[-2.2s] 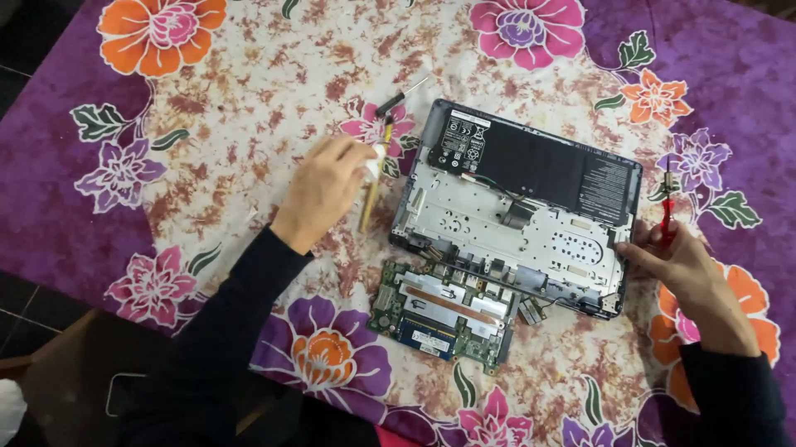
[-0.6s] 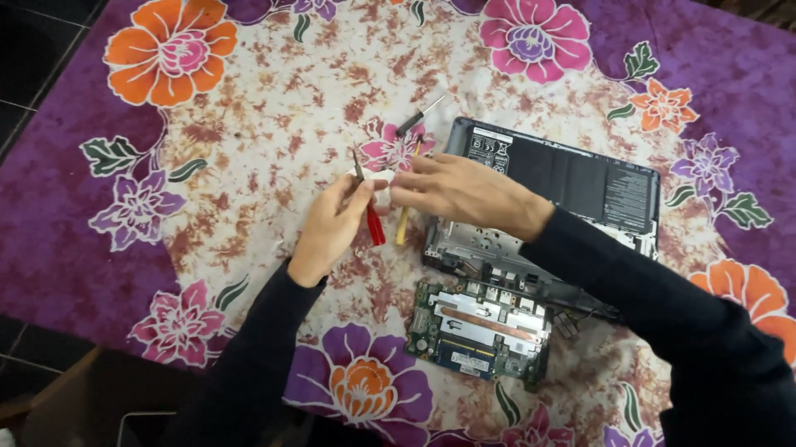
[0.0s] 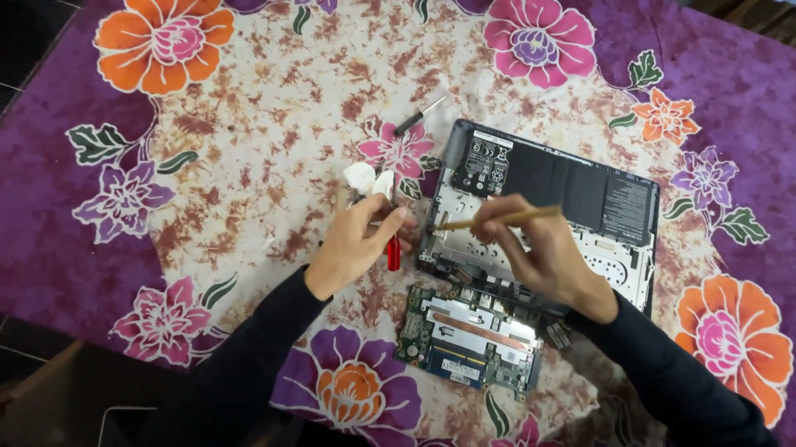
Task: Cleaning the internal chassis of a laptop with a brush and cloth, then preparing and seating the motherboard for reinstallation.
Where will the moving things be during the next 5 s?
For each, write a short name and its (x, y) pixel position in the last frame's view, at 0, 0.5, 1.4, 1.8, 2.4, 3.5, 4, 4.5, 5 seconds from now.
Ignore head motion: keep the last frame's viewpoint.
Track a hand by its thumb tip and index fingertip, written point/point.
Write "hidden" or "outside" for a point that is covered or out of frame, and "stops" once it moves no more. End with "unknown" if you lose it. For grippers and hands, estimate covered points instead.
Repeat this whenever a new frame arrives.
wooden-handled brush: (495, 220) (503, 237) (489, 180) (496, 120) (501, 87) (579, 89) (619, 91) (641, 130) (666, 132)
red-handled screwdriver: (393, 238) (398, 254) stops
left hand: (405, 211)/(399, 225) (407, 212)/(396, 228) (405, 217)/(387, 227) (402, 228)/(383, 226) (397, 223)/(381, 203) (449, 281)/(454, 255) (446, 280)/(456, 264) (445, 286)/(450, 274) (446, 285)/(449, 273)
right hand: (488, 225)/(475, 220) (481, 244)/(470, 242) (481, 185)/(472, 184) (488, 127)/(485, 130) (492, 93)/(489, 95) (547, 102)/(551, 115) (594, 100)/(596, 119) (621, 118)/(621, 139) (643, 127)/(653, 147)

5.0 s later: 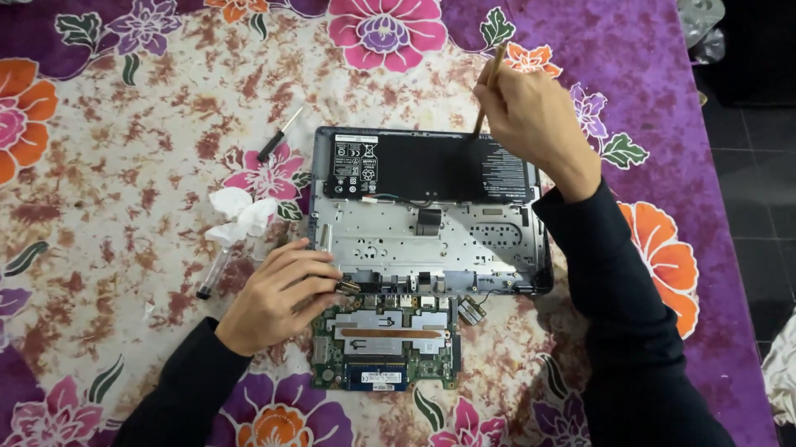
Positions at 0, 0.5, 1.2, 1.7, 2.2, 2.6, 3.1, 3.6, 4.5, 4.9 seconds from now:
wooden-handled brush: (489, 91) (499, 101) (484, 128) (541, 104) (550, 111) (564, 118) (602, 119) (581, 133) (563, 139) (566, 134)
left hand: (339, 301)/(336, 288) (333, 254)/(346, 253) (399, 148)/(411, 139) (393, 142)/(406, 141) (419, 157)/(406, 139) (498, 169)/(498, 148) (482, 160)/(486, 151) (433, 181)/(453, 164) (329, 192)/(305, 171) (335, 188)/(316, 158)
right hand: (481, 89)/(499, 106) (495, 91)/(509, 111) (488, 134)/(471, 124) (537, 98)/(528, 111) (541, 110)/(544, 123) (554, 118)/(548, 128) (590, 117)/(582, 122) (569, 130)/(565, 141) (534, 161)/(540, 147) (527, 149)/(559, 143)

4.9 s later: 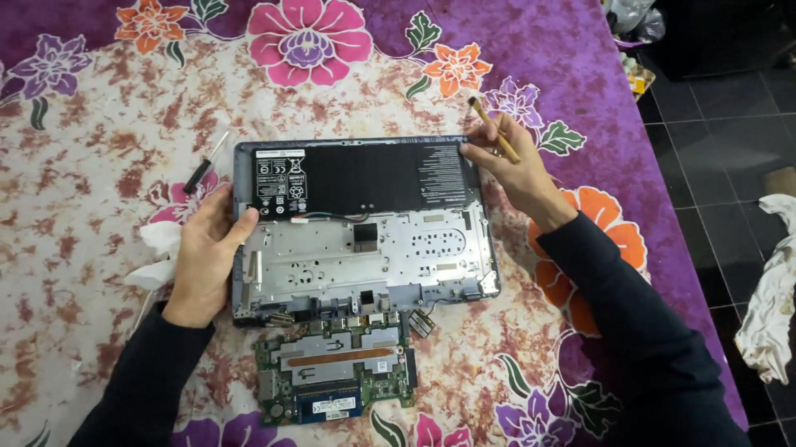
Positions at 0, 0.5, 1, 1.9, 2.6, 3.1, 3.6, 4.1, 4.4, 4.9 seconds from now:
open laptop chassis with battery: (363, 226) (364, 231) (365, 243) (354, 262) stops
wooden-handled brush: (494, 129) (496, 124) (494, 137) (473, 157) (514, 153) (513, 140) (494, 146) (488, 142) (410, 163) (317, 188)
left hand: (261, 211)/(240, 182) (265, 219)/(231, 180) (264, 224)/(229, 171) (274, 243)/(219, 193) (276, 242)/(220, 196) (285, 241)/(224, 195) (276, 241)/(220, 196) (287, 242)/(231, 195) (278, 241)/(220, 195) (276, 245)/(223, 197)
right hand: (459, 148)/(488, 139) (461, 147)/(497, 133) (459, 165)/(492, 152) (445, 200)/(455, 166) (505, 143)/(486, 167) (495, 138)/(488, 167) (481, 144)/(484, 170) (472, 136)/(473, 168) (394, 161)/(408, 189) (293, 180)/(310, 210)

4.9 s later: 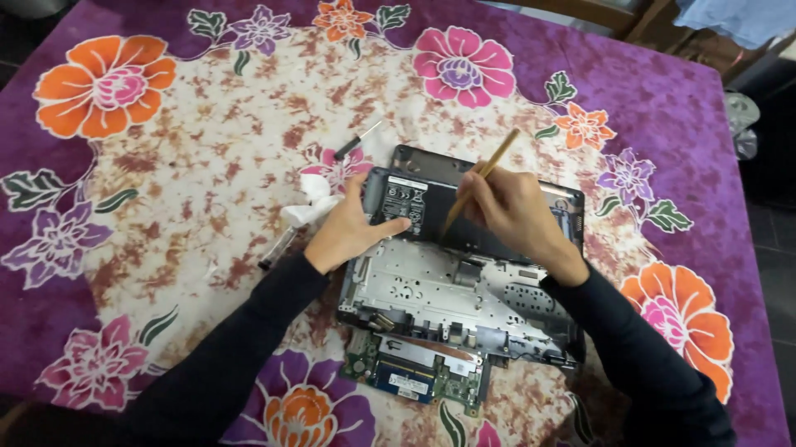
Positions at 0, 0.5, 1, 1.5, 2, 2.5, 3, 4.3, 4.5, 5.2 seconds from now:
open laptop chassis with battery: (465, 264) (465, 261) (474, 229) stops
wooden-handled brush: (478, 186) (481, 171) (485, 162) (469, 178) (482, 159) (459, 180) (415, 184) (452, 215) (457, 214) (487, 226)
left hand: (407, 225)/(369, 172) (400, 206)/(371, 189) (394, 163)/(397, 163) (392, 156)/(392, 157) (394, 166)/(383, 176) (374, 183)/(378, 165) (370, 189)/(381, 164) (404, 258)/(398, 164) (407, 254)/(403, 170) (406, 253)/(409, 174)
right hand: (463, 174)/(460, 204) (472, 160)/(460, 186) (491, 146)/(467, 170) (455, 174)/(445, 182) (458, 157)/(446, 168) (437, 179)/(431, 191) (400, 184)/(394, 196) (436, 220)/(435, 228) (439, 220)/(437, 226) (472, 230)/(473, 240)

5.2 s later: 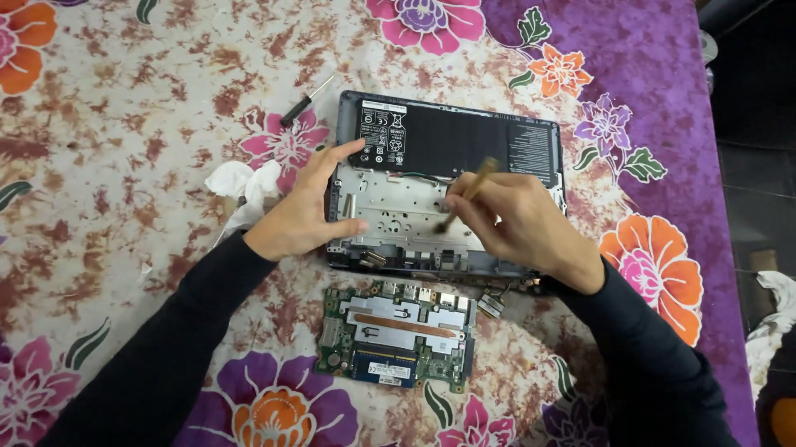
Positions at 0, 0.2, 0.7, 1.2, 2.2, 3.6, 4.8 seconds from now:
wooden-handled brush: (465, 196) (448, 213) (435, 204) (435, 204) (437, 219) (529, 216) (532, 218)
right hand: (448, 203)/(450, 213) (427, 217)/(417, 225) (416, 214)/(410, 216) (420, 210)/(408, 209) (420, 234)/(429, 249) (511, 216)/(500, 222) (516, 221)/(505, 223)

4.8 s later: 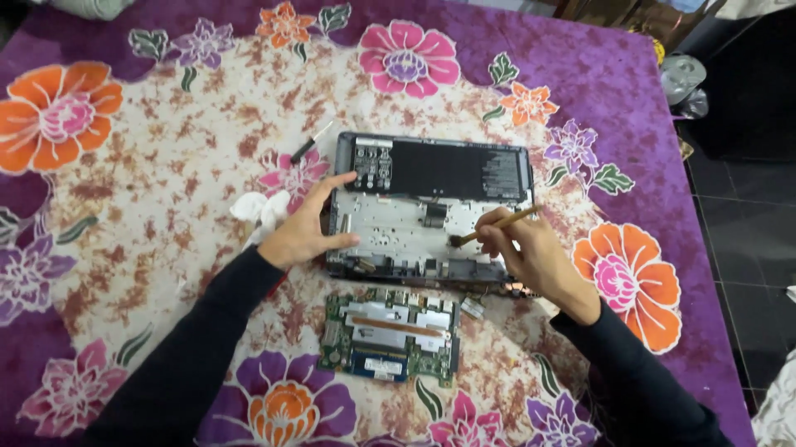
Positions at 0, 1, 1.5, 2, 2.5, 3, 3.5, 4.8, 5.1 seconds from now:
wooden-handled brush: (495, 225) (501, 206) (506, 209) (503, 207) (511, 194) (511, 195) (507, 200) (514, 194) (521, 193)
left hand: (364, 246)/(358, 176) (366, 242)/(356, 179) (364, 244)/(354, 183) (363, 246)/(354, 185) (398, 243)/(400, 235) (446, 303)/(439, 262) (457, 296)/(446, 256) stops
right hand: (482, 228)/(473, 231) (483, 214)/(475, 223) (486, 210)/(481, 210) (482, 217)/(480, 229) (489, 201)/(492, 214) (486, 207)/(486, 217) (483, 212)/(489, 220) (495, 201)/(493, 210) (498, 201)/(504, 208)

